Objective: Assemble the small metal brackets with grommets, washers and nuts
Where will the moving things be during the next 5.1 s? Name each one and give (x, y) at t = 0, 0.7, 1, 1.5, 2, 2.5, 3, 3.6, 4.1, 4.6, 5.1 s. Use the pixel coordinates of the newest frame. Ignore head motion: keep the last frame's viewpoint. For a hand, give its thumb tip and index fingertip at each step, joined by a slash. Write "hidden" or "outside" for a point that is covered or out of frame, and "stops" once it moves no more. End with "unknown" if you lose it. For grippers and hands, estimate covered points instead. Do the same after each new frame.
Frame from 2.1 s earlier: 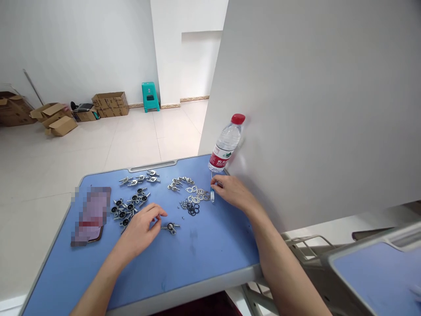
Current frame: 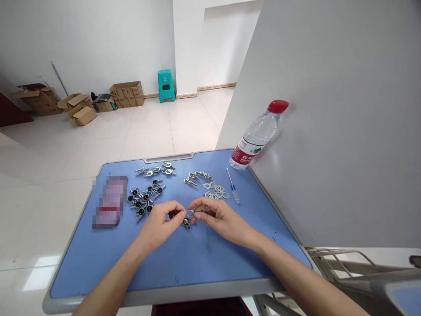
flat oval metal washer plate: (189, 213) (191, 229) (188, 224) (187, 222) (187, 222) (187, 221) (188, 221) (190, 225) stops
left hand: (185, 212)/(186, 221) (177, 221)/(186, 218) (176, 222)/(188, 223) (180, 226)/(188, 220) (178, 205)/(182, 203) (181, 226)/(183, 217) (187, 227)/(186, 223) (185, 225)/(189, 226) stops
right hand: (194, 214)/(187, 211) (202, 224)/(198, 235) (198, 221)/(196, 228) (194, 216)/(193, 220) (199, 213)/(197, 219) (201, 221)/(197, 225) (200, 223)/(198, 226) (200, 227)/(201, 232) (203, 227)/(206, 235) (207, 215)/(208, 221) (206, 210)/(202, 213)

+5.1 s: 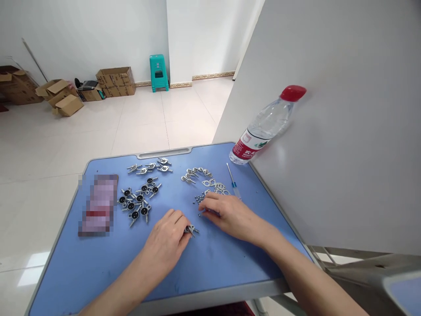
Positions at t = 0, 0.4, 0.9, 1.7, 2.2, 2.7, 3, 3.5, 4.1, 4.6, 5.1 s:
tiny metal screw: (199, 215) (199, 216) (196, 223) hidden hidden hidden (193, 227) hidden hidden hidden hidden
right hand: (207, 210)/(202, 214) (203, 213)/(203, 217) (201, 220)/(199, 226) (205, 221)/(198, 234) (200, 222)/(195, 229) (198, 224)/(194, 230) (197, 225)/(197, 233) (194, 224)/(195, 231) (195, 225)/(195, 230) (204, 221)/(196, 228) (205, 225)/(196, 234)

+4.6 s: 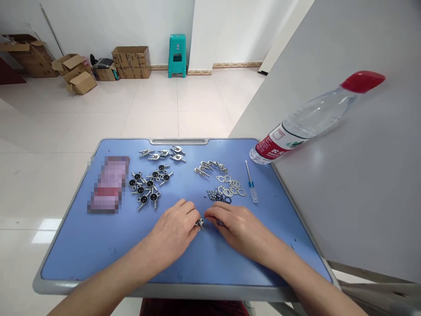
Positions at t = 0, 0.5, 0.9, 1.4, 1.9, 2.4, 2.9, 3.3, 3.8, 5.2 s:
tiny metal screw: hidden hidden hidden hidden hidden (205, 221) (189, 251) (199, 241) (210, 228) (198, 214)
right hand: (215, 216)/(205, 221) (217, 220)/(205, 227) (215, 220)/(205, 227) (211, 221)/(203, 228) (209, 219)/(204, 226) (208, 219)/(209, 227) (210, 220)/(209, 226) outside/(170, 306) (230, 240)/(210, 233) (200, 213)/(199, 216)

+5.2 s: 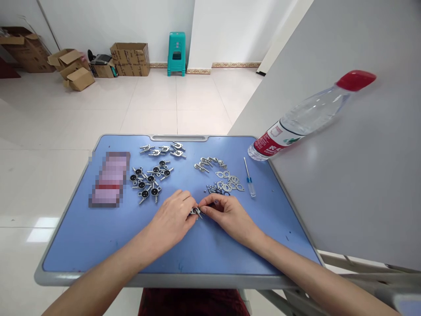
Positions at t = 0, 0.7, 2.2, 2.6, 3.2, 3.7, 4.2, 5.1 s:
small clear-handled screwdriver: hidden hidden hidden (236, 210) (226, 195) (217, 202) (215, 208) (216, 207)
right hand: (201, 206)/(199, 209) (201, 208)/(200, 214) (215, 185)/(211, 196) (226, 178)/(225, 198) (227, 194)/(221, 186) (219, 203)/(211, 198) (217, 213)/(200, 202) (214, 208)/(207, 200)

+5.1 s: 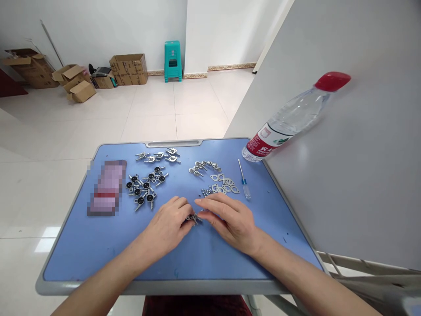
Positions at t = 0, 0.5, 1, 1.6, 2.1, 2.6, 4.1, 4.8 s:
small clear-handled screwdriver: (205, 212) (203, 212) (205, 209) (202, 211) (216, 201) (214, 203) (226, 203) (224, 201)
left hand: (191, 218)/(192, 221) (190, 218)/(193, 220) (189, 219)/(192, 222) (191, 218)/(193, 221) (190, 219)/(191, 221) (195, 230)/(196, 201) (195, 220)/(196, 224) (195, 220)/(196, 223)
right hand: (203, 213)/(196, 205) (202, 215)/(193, 204) (208, 213)/(192, 198) (200, 215)/(193, 202) (215, 197)/(208, 185) (211, 199)/(205, 192) (223, 200)/(213, 195) (221, 198)/(212, 190)

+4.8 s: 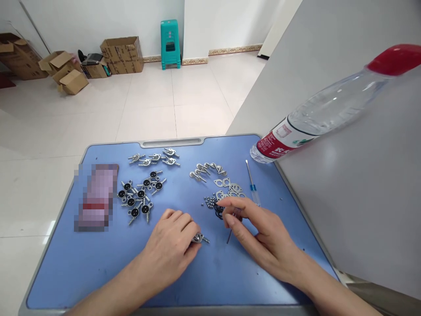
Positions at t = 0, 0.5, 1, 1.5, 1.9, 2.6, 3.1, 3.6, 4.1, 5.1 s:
small clear-handled screwdriver: (233, 223) (228, 219) (217, 229) (211, 237) (201, 241) (198, 243) (222, 235) hidden hidden hidden
right hand: (229, 218)/(218, 209) (226, 216)/(213, 204) (222, 228)/(211, 218) (215, 238)/(203, 234) (207, 245)/(187, 238) (209, 245)/(185, 236) (235, 233)/(213, 217) (228, 207)/(220, 213) (208, 204)/(204, 204) (208, 229)/(204, 235)

